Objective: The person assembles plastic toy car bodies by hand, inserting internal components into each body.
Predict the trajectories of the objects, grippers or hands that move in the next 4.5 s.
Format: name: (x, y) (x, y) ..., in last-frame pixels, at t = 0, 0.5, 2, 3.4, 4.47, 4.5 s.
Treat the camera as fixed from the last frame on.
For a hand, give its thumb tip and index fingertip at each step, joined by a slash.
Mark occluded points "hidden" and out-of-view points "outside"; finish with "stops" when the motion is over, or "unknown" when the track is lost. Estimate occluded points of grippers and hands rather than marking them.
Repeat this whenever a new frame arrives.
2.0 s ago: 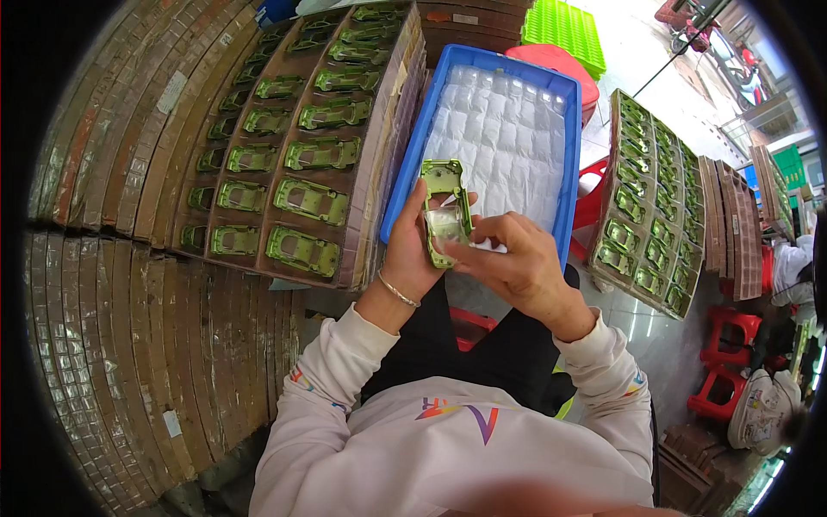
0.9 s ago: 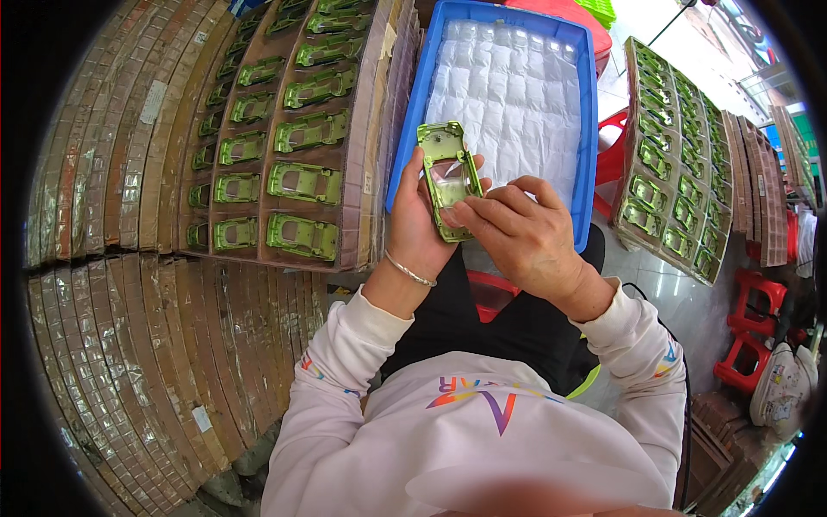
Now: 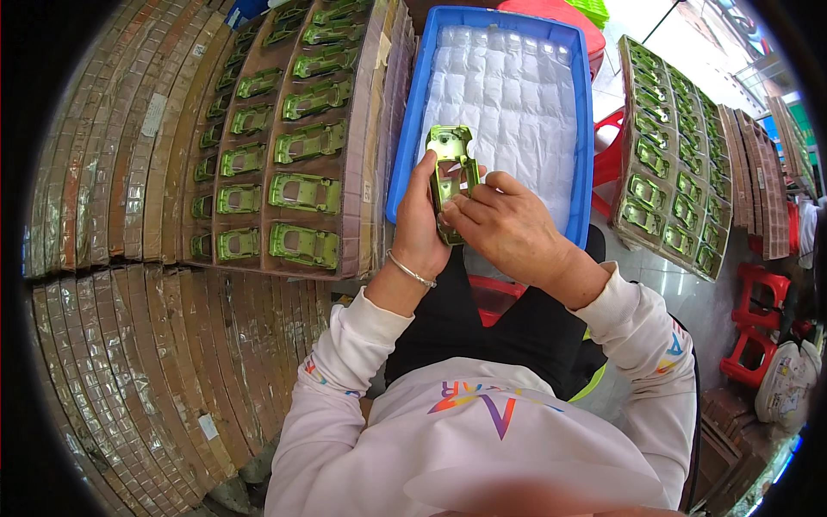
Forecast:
green toy car body: (452, 181) (451, 167) (433, 155) (272, 54) stops
clear plastic window insert: (452, 189) (451, 174) (428, 159) hidden hidden hidden
left hand: (423, 152)/(463, 151) (431, 142)/(462, 138) (408, 163)/(413, 124) (263, 54)/(274, 41) (247, 49)/(255, 43) (247, 53)/(257, 45)
right hand: (471, 230)/(455, 213) (477, 221)/(457, 203) (430, 152)/(437, 128) (524, 78)/(521, 74) (456, 68)/(462, 53) (457, 67)/(463, 52)

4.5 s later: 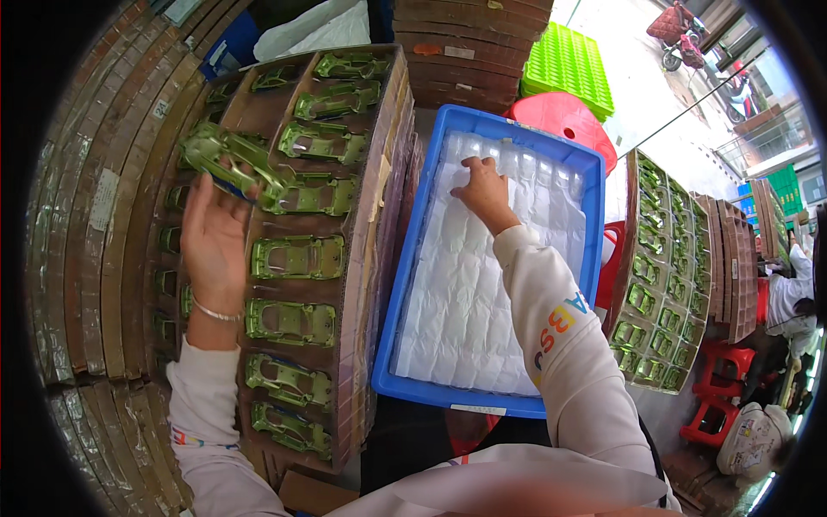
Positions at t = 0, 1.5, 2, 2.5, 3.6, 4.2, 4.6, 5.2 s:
green toy car body: (236, 168) (399, 402) (404, 397) (416, 403) (417, 370) (432, 364) (415, 341) (236, 122)
clear plastic window insert: hidden (412, 463) (413, 448) (422, 432) (426, 402) (435, 394) (416, 373) (231, 126)
left hand: (198, 175)/(212, 158) (358, 397)/(409, 373) (368, 396)/(419, 373) (383, 401)/(433, 374) (432, 404)/(433, 366) (422, 397)/(414, 371) (407, 373)/(383, 336) (218, 126)/(219, 115)
right hand: (455, 187)/(464, 166) (446, 480)/(431, 479) (440, 468)/(431, 465) (443, 465)/(437, 455) (462, 444)/(438, 439) (437, 397)/(443, 374) (427, 382)/(425, 342) (481, 297)/(472, 272)

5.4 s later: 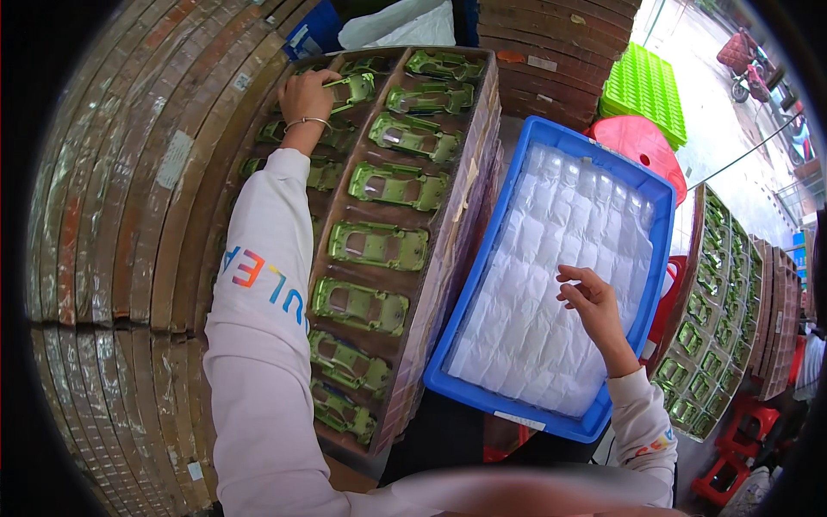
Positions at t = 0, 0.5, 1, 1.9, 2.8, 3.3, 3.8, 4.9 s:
green toy car body: (367, 66) (359, 70) (353, 74) (352, 69) (505, 397) (497, 401) (504, 408) (504, 412)
clear plastic window insert: hidden hidden hidden (613, 196) (542, 418) (575, 440) (547, 411) (504, 438)
left hand: (321, 87)/(337, 78) (347, 77)/(367, 63) (346, 73)/(354, 70) (349, 71)/(338, 67) (505, 373)/(538, 357) (470, 369)/(522, 366) (478, 375)/(524, 383) (477, 381)/(525, 378)
right hand: (565, 288)/(560, 271) (589, 219)/(582, 212) (589, 185)/(605, 169) (623, 202)/(623, 190) (554, 422)/(546, 417) (562, 446)/(572, 431) (534, 422)/(540, 409) (519, 461)/(514, 455)

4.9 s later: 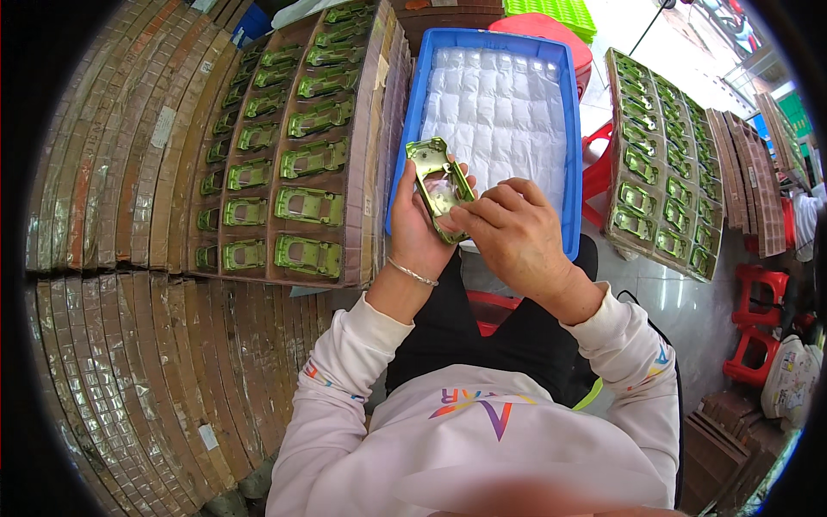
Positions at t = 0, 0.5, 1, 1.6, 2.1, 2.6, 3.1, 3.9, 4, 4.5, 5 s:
green toy car body: (441, 189) (444, 191) (452, 192) (457, 190) (448, 155) (451, 160) (458, 162) (442, 163) (443, 164) (446, 169) (446, 175)
clear plastic window insert: (445, 202) (447, 202) (453, 202) (456, 195) (448, 161) (451, 168) (457, 167) (442, 170) (443, 170) (445, 176) (446, 181)
left hand: (405, 162)/(448, 157) (413, 164)/(454, 159) (419, 162)/(462, 159) (431, 159)/(468, 155) (415, 125)/(457, 124) (449, 164)/(441, 140) (448, 164)/(439, 142) (433, 163)/(425, 146) (435, 164)/(427, 147) (434, 170)/(429, 152) (434, 179)/(432, 159)
right hand: (474, 232)/(462, 218) (473, 234)/(461, 218) (478, 241)/(465, 221) (478, 227)/(460, 218) (472, 212)/(452, 193) (486, 185)/(491, 141) (462, 173)/(460, 144) (447, 171)/(444, 154) (447, 171)/(444, 154) (450, 178)/(448, 160) (452, 185)/(449, 164)

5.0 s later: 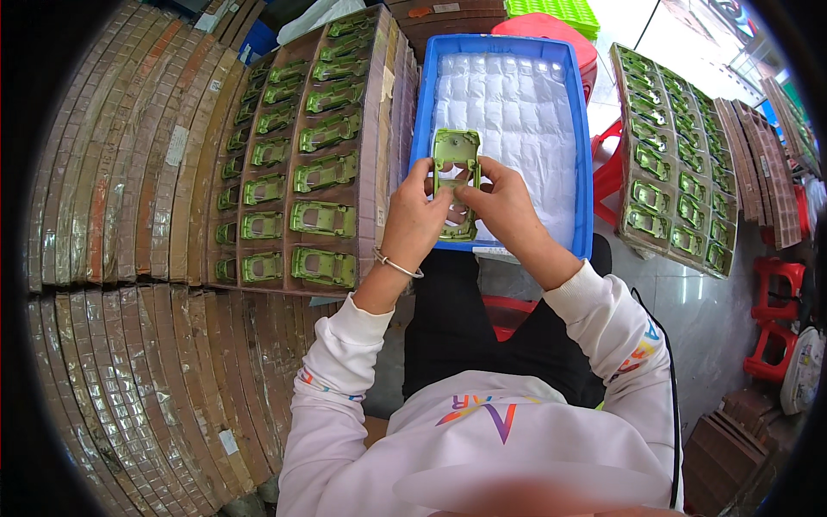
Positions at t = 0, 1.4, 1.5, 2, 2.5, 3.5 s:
left hand: (442, 188)/(440, 168) (435, 170)/(435, 168) (436, 171)/(436, 167) (440, 171)/(448, 172) stops
right hand: (461, 193)/(457, 173) (473, 232)/(459, 211) (474, 232)/(460, 215) (475, 222)/(469, 198) (479, 215)/(478, 211) (490, 218)/(481, 207)

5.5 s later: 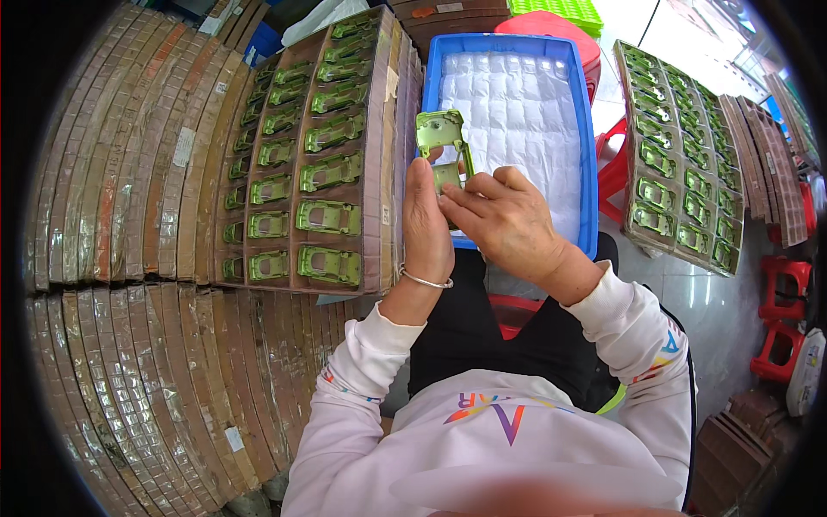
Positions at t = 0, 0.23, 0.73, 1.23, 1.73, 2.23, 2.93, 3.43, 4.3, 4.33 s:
green toy car body: (446, 165) (437, 158) (434, 157) (428, 163) (434, 148) (340, 94) (284, 58) (303, 49) stops
clear plastic window insert: (446, 173) (439, 166) (434, 163) (428, 170) (437, 154) (347, 100) hidden hidden hidden hidden
left hand: (410, 163)/(438, 146) (422, 163)/(433, 145) (428, 172)/(430, 150) (425, 168)/(424, 150) (422, 162)/(411, 139) (333, 108)/(328, 100) (272, 65)/(266, 68) (242, 92)/(241, 86) (233, 280)/(233, 265) (236, 284)/(235, 266)
right hand: (467, 224)/(457, 207) (463, 221)/(442, 198) (461, 220)/(454, 211) (456, 177)/(464, 141) (432, 162)/(432, 148) (430, 139)/(427, 121) (508, 115)/(506, 116) (552, 74)/(554, 67) (559, 75)/(564, 58) (559, 75)/(565, 58)

